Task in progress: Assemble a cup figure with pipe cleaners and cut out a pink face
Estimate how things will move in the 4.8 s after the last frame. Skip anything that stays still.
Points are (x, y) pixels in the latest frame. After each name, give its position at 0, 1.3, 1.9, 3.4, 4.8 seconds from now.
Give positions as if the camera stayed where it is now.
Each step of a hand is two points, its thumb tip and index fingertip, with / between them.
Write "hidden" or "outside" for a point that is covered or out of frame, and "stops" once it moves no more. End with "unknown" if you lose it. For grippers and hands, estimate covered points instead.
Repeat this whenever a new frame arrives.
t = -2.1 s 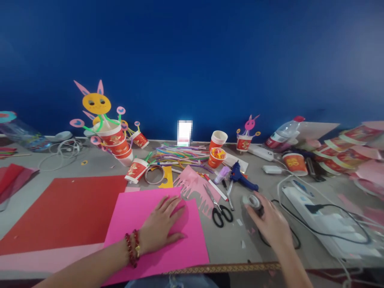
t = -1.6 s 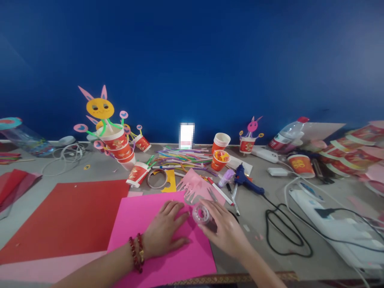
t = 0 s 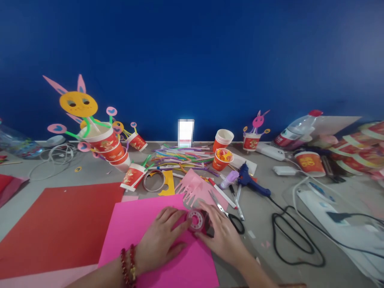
left hand: (182, 240)/(194, 220) (181, 239)/(194, 220) (187, 229)/(195, 220) (185, 231)/(193, 218) (193, 245)/(199, 226)
right hand: (197, 228)/(198, 202) (194, 233)/(195, 200) (196, 232)/(192, 198) (195, 233)/(192, 196) (226, 210)/(224, 205)

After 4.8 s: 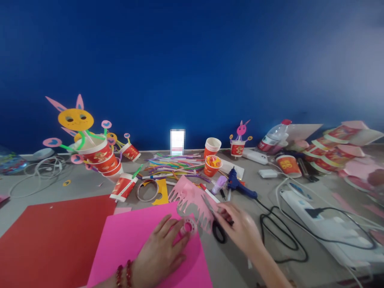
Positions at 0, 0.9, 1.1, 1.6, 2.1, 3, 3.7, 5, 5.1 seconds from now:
black and clear pen: (223, 196) (243, 223) (216, 211) (206, 208) (209, 216) (214, 248) (201, 252) (202, 217) (202, 218)
left hand: (187, 253)/(192, 232) (187, 257)/(192, 232) (187, 257)/(191, 234) (188, 257)/(192, 232) (188, 255)/(191, 232) (174, 244)/(194, 232) (174, 240)/(195, 232) (179, 241)/(195, 231) (180, 241)/(194, 232)
right hand: (217, 214)/(215, 209) (253, 227)/(249, 224) (227, 203)/(225, 208) (214, 202)/(212, 208) (218, 214)/(215, 220) (224, 257)/(216, 253) (214, 262)/(203, 261) (201, 227)/(191, 220) (200, 230)/(188, 221)

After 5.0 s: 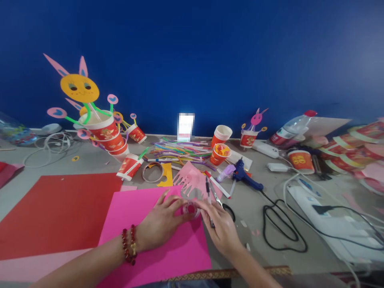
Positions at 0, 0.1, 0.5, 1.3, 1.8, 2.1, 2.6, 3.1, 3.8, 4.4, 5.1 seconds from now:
black and clear pen: (209, 202) (209, 203) (208, 202) (192, 191) (174, 201) (176, 200) (174, 201) (175, 193) (184, 187) (199, 188) (216, 201)
left hand: (182, 221)/(198, 214) (183, 221)/(197, 214) (187, 229)/(194, 215) (192, 239)/(198, 218) (191, 242)/(198, 219) (191, 242)/(198, 221) (195, 242)/(196, 223) (198, 241)/(196, 218) stops
right hand: (205, 211)/(196, 204) (204, 213)/(193, 204) (204, 213)/(192, 202) (187, 189)/(185, 199) (172, 207)/(179, 211) (176, 207)/(181, 212) (174, 206)/(179, 211) (173, 199)/(177, 204) (181, 185)/(185, 195) (196, 183)/(199, 196) (213, 197)/(208, 204)

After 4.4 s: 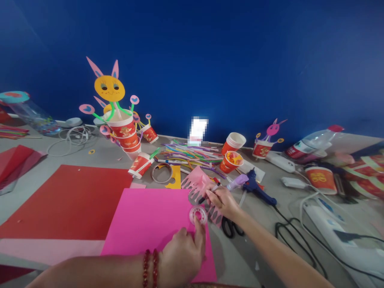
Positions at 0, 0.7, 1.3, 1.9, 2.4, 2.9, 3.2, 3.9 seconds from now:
small clear tape roll: (198, 215) (198, 216) (202, 213) (173, 181) (170, 180) (181, 167) hidden hidden
black and clear pen: (208, 194) (226, 210) (229, 217) (225, 224) (225, 226) (230, 225) (230, 225) (232, 223)
left hand: (206, 252)/(204, 224) (206, 252)/(203, 224) (195, 226)/(202, 222) (170, 184)/(169, 182) (168, 185)/(171, 184) (177, 170)/(179, 170) (180, 179)/(181, 179) (184, 188)/(186, 183)
right hand: (206, 189)/(208, 202) (223, 206)/(217, 212) (226, 217)/(217, 205) (219, 224)/(209, 214) (221, 224)/(211, 217) (223, 223)/(215, 215) stops

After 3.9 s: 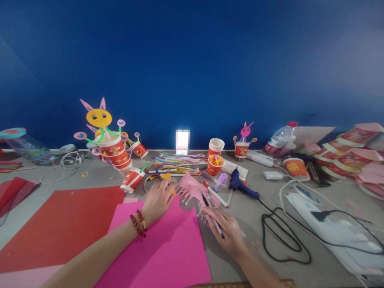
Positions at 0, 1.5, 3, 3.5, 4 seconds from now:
black and clear pen: (213, 216) (215, 203) stops
bright pink paper sheet: (156, 242) (156, 242) (176, 220) (154, 220) hidden
black-handled scissors: (213, 204) (213, 204) (213, 204) (213, 204) (219, 218)
left hand: (174, 194)/(176, 190) (167, 213)/(169, 199) unknown
right hand: (210, 218)/(202, 211) (211, 222)/(203, 217) (224, 200)/(229, 203) (212, 210)/(212, 211) (223, 227)/(226, 226)

